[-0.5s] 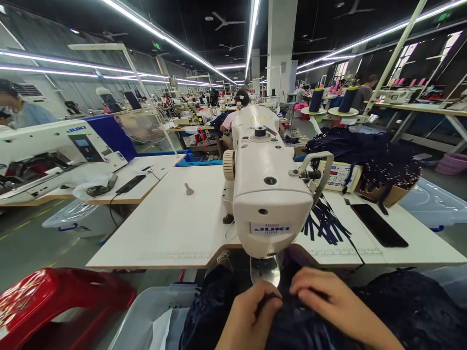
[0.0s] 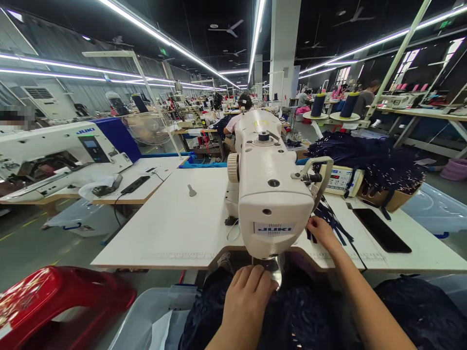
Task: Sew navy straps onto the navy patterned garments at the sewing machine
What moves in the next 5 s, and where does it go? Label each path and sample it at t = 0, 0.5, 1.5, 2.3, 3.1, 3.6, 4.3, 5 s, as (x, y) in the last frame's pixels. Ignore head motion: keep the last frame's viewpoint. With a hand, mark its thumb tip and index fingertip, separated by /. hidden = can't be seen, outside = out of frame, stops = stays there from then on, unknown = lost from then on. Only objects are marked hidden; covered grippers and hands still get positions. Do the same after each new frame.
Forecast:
navy patterned garment: (288, 316) (288, 315) (278, 321) (279, 321) (289, 313) (291, 309) stops
navy strap: (312, 231) (318, 260) (278, 267) (273, 269) hidden hidden hidden hidden
left hand: (276, 283)/(270, 277) (274, 293)/(282, 282) (273, 299)/(281, 287) (274, 300)/(280, 284) (284, 292)/(275, 269) (285, 290)/(275, 267) (283, 293)/(272, 268) (282, 297)/(276, 273)
right hand: (307, 216)/(308, 218) (319, 248)/(309, 251) (277, 261)/(276, 256) (277, 261)/(276, 261) (275, 248)/(270, 244) (273, 248)/(269, 245) (274, 248)/(272, 253) (274, 251)/(270, 249)

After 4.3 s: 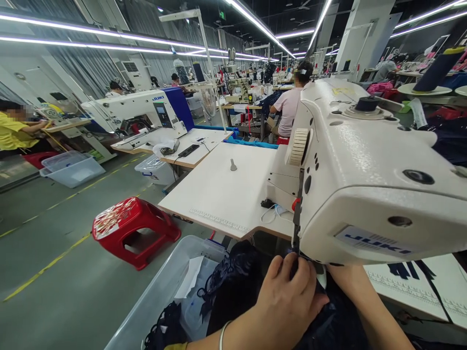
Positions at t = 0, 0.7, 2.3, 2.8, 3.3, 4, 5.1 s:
navy patterned garment: (332, 316) (334, 318) (338, 302) (349, 335) (324, 311) (315, 324) (327, 315)
right hand: (318, 244)/(314, 249) (317, 248)/(310, 243) (329, 292)/(322, 290) (357, 334)/(351, 342) (338, 294)/(327, 304) (312, 264)/(321, 265) (328, 266)/(328, 267)

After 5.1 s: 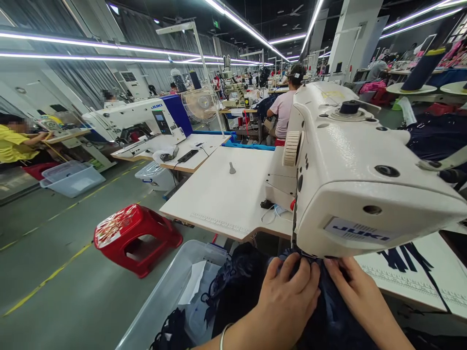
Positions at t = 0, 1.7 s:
navy patterned garment: (327, 309) (316, 289)
left hand: (316, 288)/(319, 266) (277, 263)/(297, 260)
right hand: (326, 262)/(327, 264) (329, 261)/(325, 245)

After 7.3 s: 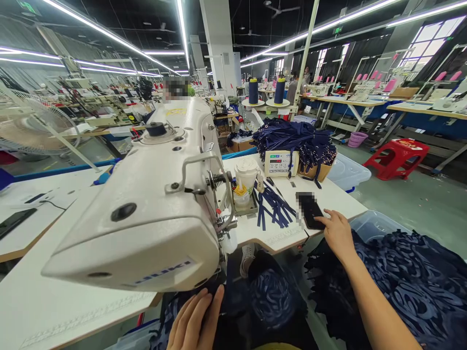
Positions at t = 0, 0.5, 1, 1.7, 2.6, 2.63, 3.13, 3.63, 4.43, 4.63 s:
navy patterned garment: hidden hidden hidden (227, 334) (253, 295) (252, 295) (254, 297) (257, 292) stops
black smartphone: (310, 210) (310, 210) (310, 210) (310, 210) (310, 210) (310, 210) (315, 225) (279, 244) (269, 229) (269, 229)
right hand: (329, 225)/(317, 221) (341, 224)/(329, 213) (332, 221)/(321, 212) (230, 285)/(235, 280) (296, 225)/(317, 210) (299, 224)/(324, 210) (312, 232)/(332, 219) (275, 263)/(304, 242) (263, 274)/(255, 271) (276, 241)/(272, 235)

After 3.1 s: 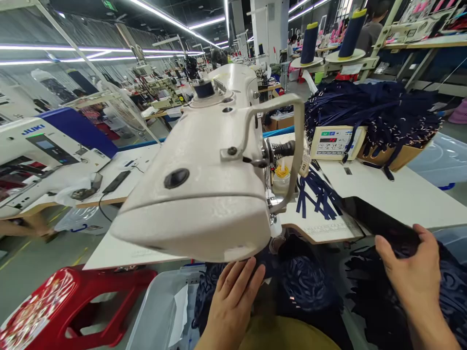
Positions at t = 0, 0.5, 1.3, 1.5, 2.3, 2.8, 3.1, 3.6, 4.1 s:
navy patterned garment: (292, 282) (295, 278) (290, 276) (294, 276) (297, 272) (295, 287) (277, 295) stops
black smartphone: (379, 224) (323, 236) (317, 218) stops
navy strap: hidden hidden hidden hidden (331, 184) (298, 225) (267, 267) (264, 263) (263, 262)
left hand: (243, 284)/(262, 269) (243, 286)/(260, 270) (245, 286)/(262, 271) (244, 286)/(261, 270) (243, 284)/(262, 268) (248, 288)/(262, 270) (240, 290)/(258, 271) (247, 294)/(259, 273) (248, 293)/(261, 274)
right hand: (373, 231)/(411, 222) (313, 253)/(357, 241) (303, 262)/(293, 257) (322, 232)/(316, 225) (328, 176)/(329, 183) (310, 244)/(302, 239) (269, 260)/(267, 253) (268, 260)/(263, 251) (270, 258)/(265, 249)

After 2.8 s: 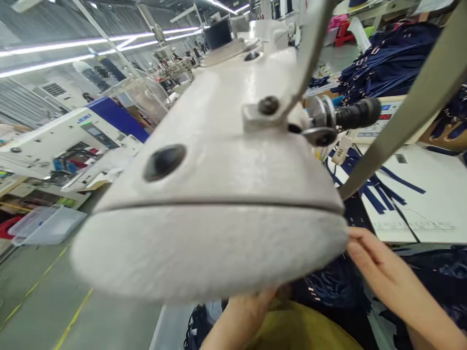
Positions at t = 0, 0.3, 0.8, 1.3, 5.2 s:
navy patterned garment: (321, 287) (299, 291) stops
black smartphone: (357, 214) (357, 214) (357, 214) (357, 214) (395, 250)
navy strap: (327, 220) (288, 259) (286, 257) (285, 255) hidden
left hand: (267, 277)/(283, 263) (259, 278)/(278, 263) (266, 284)/(279, 266) (268, 283)/(282, 267) (260, 281)/(273, 259)
right hand: (343, 243)/(332, 236) (291, 253)/(289, 245) (291, 254)/(285, 243) (293, 252)/(287, 242) (431, 280)/(372, 244)

